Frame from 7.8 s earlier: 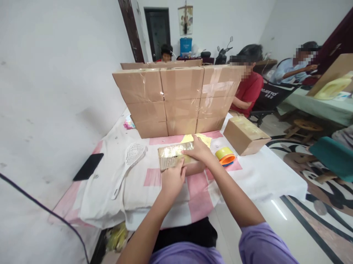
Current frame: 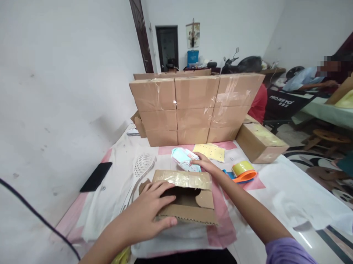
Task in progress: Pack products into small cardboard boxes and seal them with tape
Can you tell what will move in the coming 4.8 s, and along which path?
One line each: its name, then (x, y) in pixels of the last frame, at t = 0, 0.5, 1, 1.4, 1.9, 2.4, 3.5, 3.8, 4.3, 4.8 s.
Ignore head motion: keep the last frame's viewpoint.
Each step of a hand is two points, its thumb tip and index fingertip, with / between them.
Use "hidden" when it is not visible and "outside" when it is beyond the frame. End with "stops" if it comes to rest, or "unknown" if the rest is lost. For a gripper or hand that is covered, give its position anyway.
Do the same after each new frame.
orange and blue tape dispenser: (241, 173) (241, 173) (241, 173) (241, 173) (241, 173) (241, 173) (226, 210) (227, 212) (230, 210) (244, 185)
small cardboard box: (179, 198) (178, 193) (176, 198) (172, 187) (176, 183) (179, 183) (174, 189) stops
pink and white soft pack: (186, 159) (219, 150) (168, 176) (164, 184) (172, 180) hidden hidden hidden hidden hidden
left hand: (178, 221)/(180, 199) (176, 215)/(179, 180) (131, 168)/(153, 159) (128, 179)/(149, 165) (149, 193)/(154, 182) (176, 192)/(177, 176) (224, 228)/(226, 229) (226, 232)/(226, 243) (221, 236)/(219, 248) (182, 237)/(180, 223)
right hand: (190, 161)/(189, 153) (228, 148)/(215, 143) (174, 189)/(172, 162) (167, 193)/(163, 181) (202, 170)/(203, 157) (233, 178)/(232, 170) (245, 216)/(228, 206) (243, 218)/(227, 217) (258, 202)/(241, 202) (264, 182)/(250, 181)

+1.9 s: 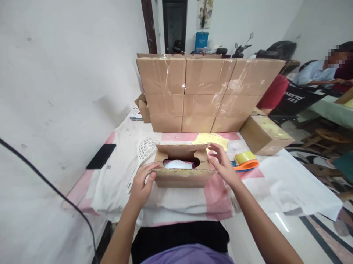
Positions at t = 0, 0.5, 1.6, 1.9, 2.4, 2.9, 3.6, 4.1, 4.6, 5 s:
orange and blue tape dispenser: (245, 162) (245, 162) (230, 196) (232, 198) (234, 197) (250, 176) (236, 168) stops
left hand: (156, 174)/(161, 165) (182, 176)/(183, 162) (226, 209)/(227, 211) (228, 213)/(226, 222) (221, 216)/(218, 226) (187, 214)/(183, 203) (191, 193)/(180, 174) (173, 185)/(159, 164) (182, 186)/(180, 170) (164, 182)/(157, 171)
right hand: (209, 156)/(209, 145) (238, 166)/(238, 159) (248, 199)/(232, 190) (246, 201)/(229, 200) (261, 188)/(243, 188) (269, 170)/(254, 170) (194, 188)/(194, 187) (185, 157)/(187, 162) (182, 157)/(187, 157) (201, 167)/(202, 150)

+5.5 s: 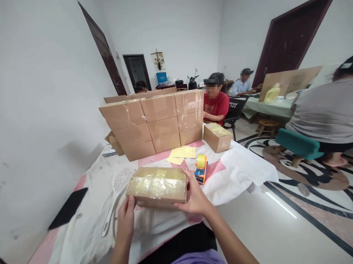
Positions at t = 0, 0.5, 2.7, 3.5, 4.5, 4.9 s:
small cardboard box: (158, 187) (240, 157) (227, 141) stops
small cardboard box: (114, 143) (114, 143) (114, 143) (113, 136) (102, 175) (161, 181)
left hand: (133, 193)/(138, 187) (228, 151)/(219, 137) (92, 173)/(95, 176) (110, 143)/(110, 143) unknown
right hand: (176, 203)/(183, 169) (239, 163)/(266, 155) (97, 176)/(98, 170) (114, 143)/(124, 137) (105, 214)/(118, 189) (153, 218)/(152, 203)

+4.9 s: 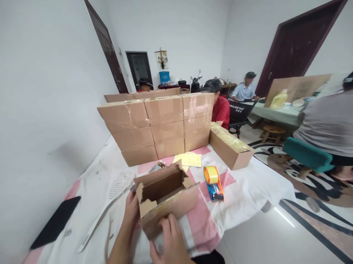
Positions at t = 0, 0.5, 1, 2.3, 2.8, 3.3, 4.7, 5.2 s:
orange and blue tape dispenser: (213, 183) (213, 183) (213, 183) (213, 183) (212, 181) (214, 190) (226, 216) (244, 193)
small cardboard box: (164, 197) (164, 194) (165, 206) (168, 194) (169, 194) (169, 195) (168, 203) (168, 203)
Super Meal pouch: hidden (104, 167) (157, 183) (165, 186) hidden hidden hidden hidden
left hand: (142, 187)/(141, 189) (95, 177)/(91, 171) (134, 186)/(136, 181) (148, 194)/(146, 173) (169, 208)/(166, 188) (169, 205)/(166, 190) (215, 260)/outside unknown
right hand: (154, 245)/(154, 225) (182, 228)/(178, 224) (190, 207)/(182, 210) (189, 191)/(185, 171) (212, 174)/(216, 168) (212, 186)/(210, 186) (232, 191)/(225, 200) (255, 172)/(239, 173)

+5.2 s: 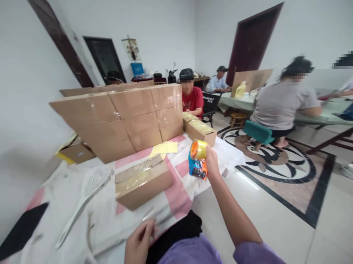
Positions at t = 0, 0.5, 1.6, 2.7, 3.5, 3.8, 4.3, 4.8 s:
orange and blue tape dispenser: (198, 159) (177, 159) stops
right hand: (208, 144)/(200, 148) (182, 157)/(183, 157) (141, 164)/(142, 166) (135, 166)/(139, 168) (136, 158)/(143, 163) (138, 156)/(143, 161) (141, 161)/(145, 165) (143, 162)/(145, 165)

